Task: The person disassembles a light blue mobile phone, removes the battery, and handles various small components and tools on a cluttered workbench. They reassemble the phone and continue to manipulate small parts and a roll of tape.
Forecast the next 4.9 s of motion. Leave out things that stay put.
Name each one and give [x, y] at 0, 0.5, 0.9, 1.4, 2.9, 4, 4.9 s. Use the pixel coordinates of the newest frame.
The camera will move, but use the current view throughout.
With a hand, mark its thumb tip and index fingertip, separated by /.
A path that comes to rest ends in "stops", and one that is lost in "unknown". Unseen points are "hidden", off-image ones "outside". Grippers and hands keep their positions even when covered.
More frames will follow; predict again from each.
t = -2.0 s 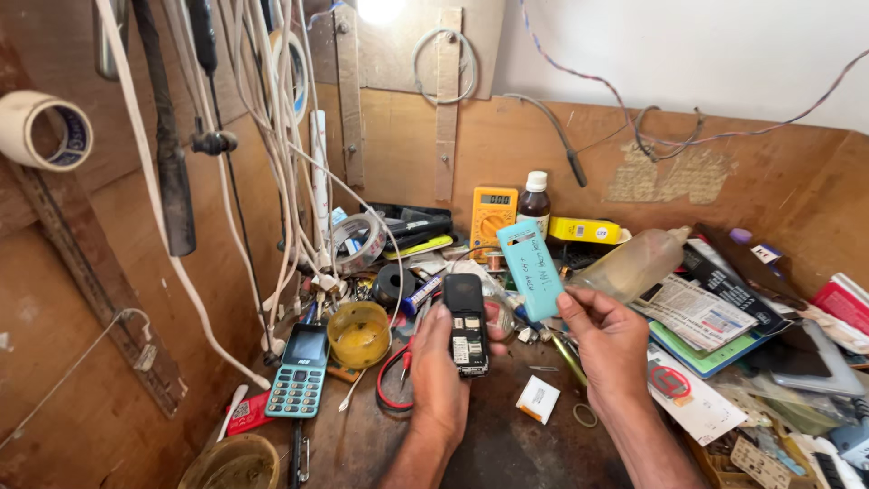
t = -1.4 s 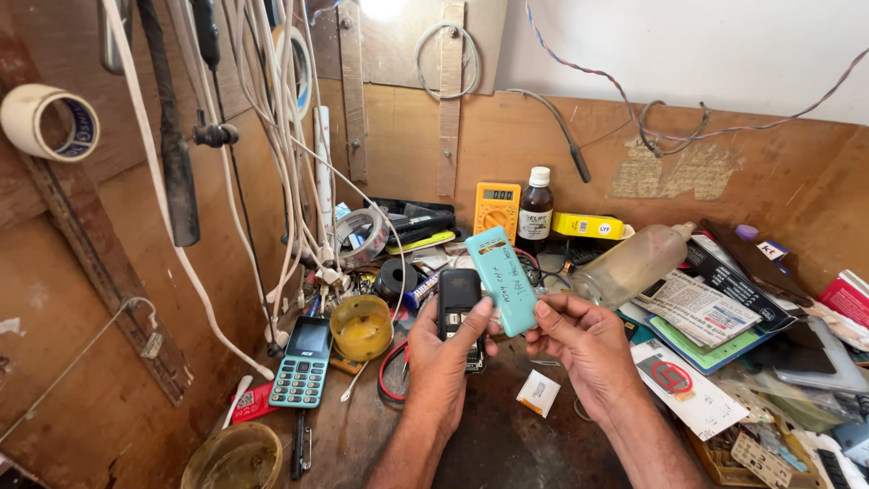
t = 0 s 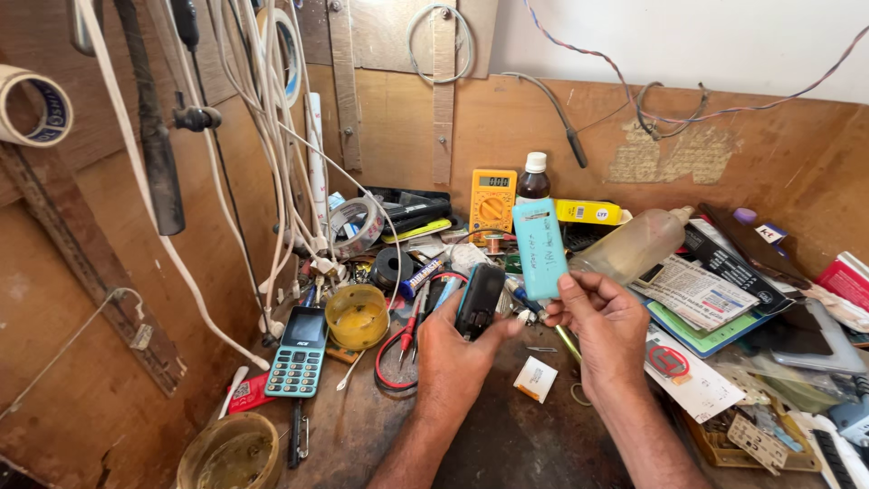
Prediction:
light blue and black phone body: [479, 300] [449, 305] [443, 304] [446, 296] [449, 288] [316, 343] [232, 414]
light blue phone back cover: [540, 249] [473, 278] [465, 292] [470, 291] [467, 287] [482, 309] [480, 304]
round brownish plastic container: [231, 455] [231, 455] [231, 455] [231, 455] [231, 455] [231, 455] [352, 399]
left hand: [516, 323]/[494, 313] [423, 281]/[450, 267] [432, 275]/[444, 250] [440, 279]/[447, 247] [453, 283]/[440, 249] [328, 321]/[361, 336] [240, 433]/[218, 431]
right hand: [568, 279]/[562, 277] [511, 304]/[502, 298] [473, 327]/[480, 292] [463, 340]/[477, 277] [463, 344]/[473, 286] [450, 337]/[466, 296] [321, 444]/[347, 330]

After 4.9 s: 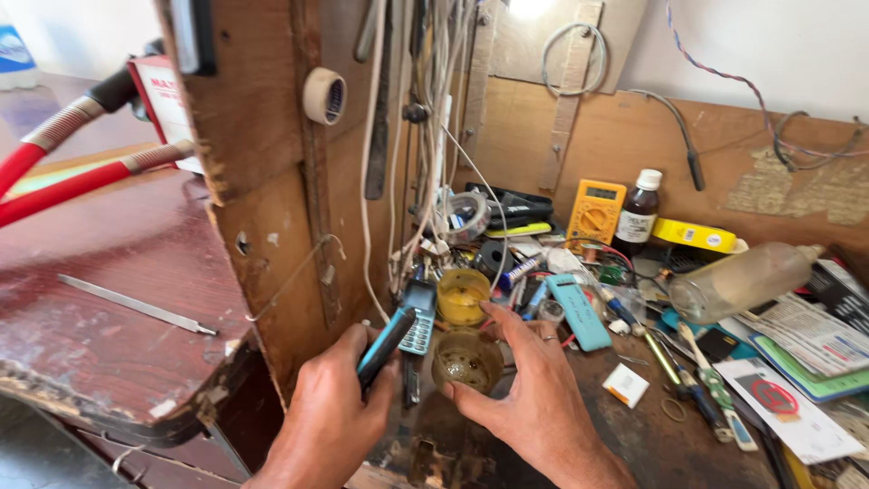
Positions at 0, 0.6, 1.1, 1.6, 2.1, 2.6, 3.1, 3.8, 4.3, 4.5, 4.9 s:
light blue and black phone body: [384, 349] [408, 325] [410, 328] [408, 329] [415, 342] [399, 373] [450, 392] [582, 319] [595, 346] stops
round brownish plastic container: [466, 364] [481, 353] [484, 353] [538, 330] [502, 336] stops
left hand: [390, 365]/[371, 360] [367, 356]/[378, 317] [366, 363]/[379, 322] [365, 362]/[380, 327] [364, 356]/[390, 315] [349, 397]/[377, 342] [423, 424]/[445, 368] [627, 351]/[612, 337] [635, 371]/[627, 351] [636, 372]/[629, 353] [641, 377]/[635, 360]
right hand: [456, 390]/[487, 301] [461, 381]/[506, 314] [463, 378]/[504, 319] [511, 345]/[575, 304] [478, 355]/[541, 302] [503, 344]/[558, 309] [628, 360]/[661, 338] [646, 359]/[666, 342] [662, 359]/[662, 354] [663, 360]/[662, 357] [666, 362]/[669, 361]

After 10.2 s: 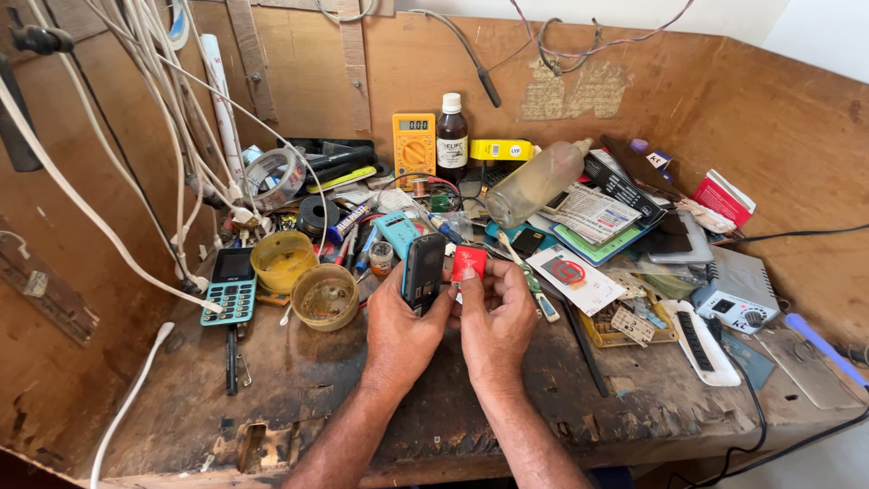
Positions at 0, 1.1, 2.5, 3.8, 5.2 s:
left hand: [453, 288]/[447, 275] [452, 288]/[447, 274] [454, 290]/[448, 276] [454, 291]/[447, 278] [403, 241]/[435, 245]

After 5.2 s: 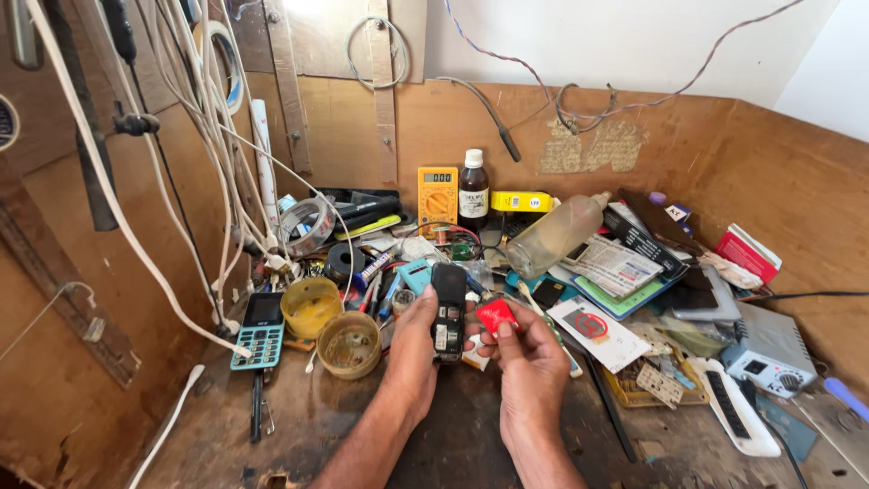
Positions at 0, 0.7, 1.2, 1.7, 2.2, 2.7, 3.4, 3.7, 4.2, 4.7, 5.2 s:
light blue and black phone body: [448, 311] [454, 305] [458, 304] [457, 303] [450, 299] [436, 299] [440, 309] [450, 298] [395, 285] [392, 281] [412, 283]
light blue phone back cover: [417, 277] [417, 277] [417, 277] [417, 277] [417, 277] [417, 277] [417, 277] [417, 277] [417, 277] [429, 287] [459, 263]
red phone battery: [497, 318] [477, 321] [460, 320] [451, 320] [451, 314] [438, 312] hidden hidden hidden [400, 290] [422, 295]
left hand: [427, 291]/[457, 294] [430, 283]/[461, 284] [435, 284]/[462, 287] [432, 285]/[459, 287] [430, 282]/[450, 277] [438, 286]/[447, 278] [456, 303]/[445, 289] [459, 317]/[450, 277] [397, 269]/[409, 282] [361, 270]/[406, 267] [387, 277]/[411, 261]
right hand: [503, 322]/[500, 306] [497, 317]/[495, 298] [476, 310]/[471, 299] [470, 319]/[456, 295] [480, 331]/[458, 282] [491, 312]/[493, 304] [489, 314]/[494, 309] [494, 313]/[497, 309] [472, 319]/[475, 313] [444, 323]/[447, 294] [461, 292]/[486, 266]

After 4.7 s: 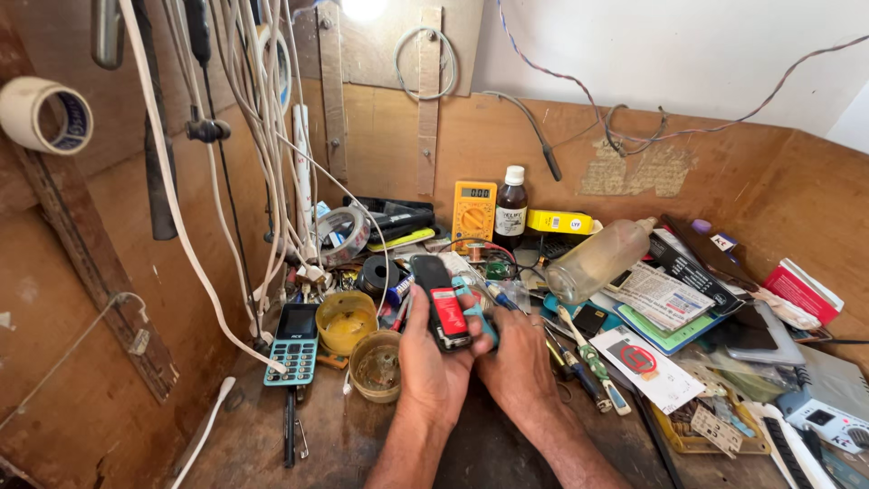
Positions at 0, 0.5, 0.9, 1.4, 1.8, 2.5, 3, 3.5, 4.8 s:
light blue and black phone body: [440, 302] [458, 304] [469, 312] [484, 314] [499, 318] [507, 310] [504, 303] [504, 302] [504, 310]
light blue phone back cover: [477, 310] [511, 290] [475, 312] [475, 318] [500, 318] [511, 307] [507, 297] [506, 295] [504, 304]
red phone battery: [448, 311] [467, 317] hidden hidden hidden hidden hidden hidden hidden
left hand: [408, 288]/[455, 288] [433, 296]/[457, 280] [453, 296]/[475, 277] [486, 304]/[492, 282] [504, 313]/[495, 281] [515, 329]/[511, 300] [512, 328]/[504, 290] [504, 326]/[499, 291] [512, 325]/[489, 282]
right hand: [487, 347]/[491, 317] [511, 317]/[538, 292] [475, 346]/[489, 304] [520, 302]/[515, 289] [513, 270]/[509, 284] [529, 260]/[525, 268] [535, 261]/[525, 264] [546, 267]/[524, 267] [520, 301]/[511, 305]

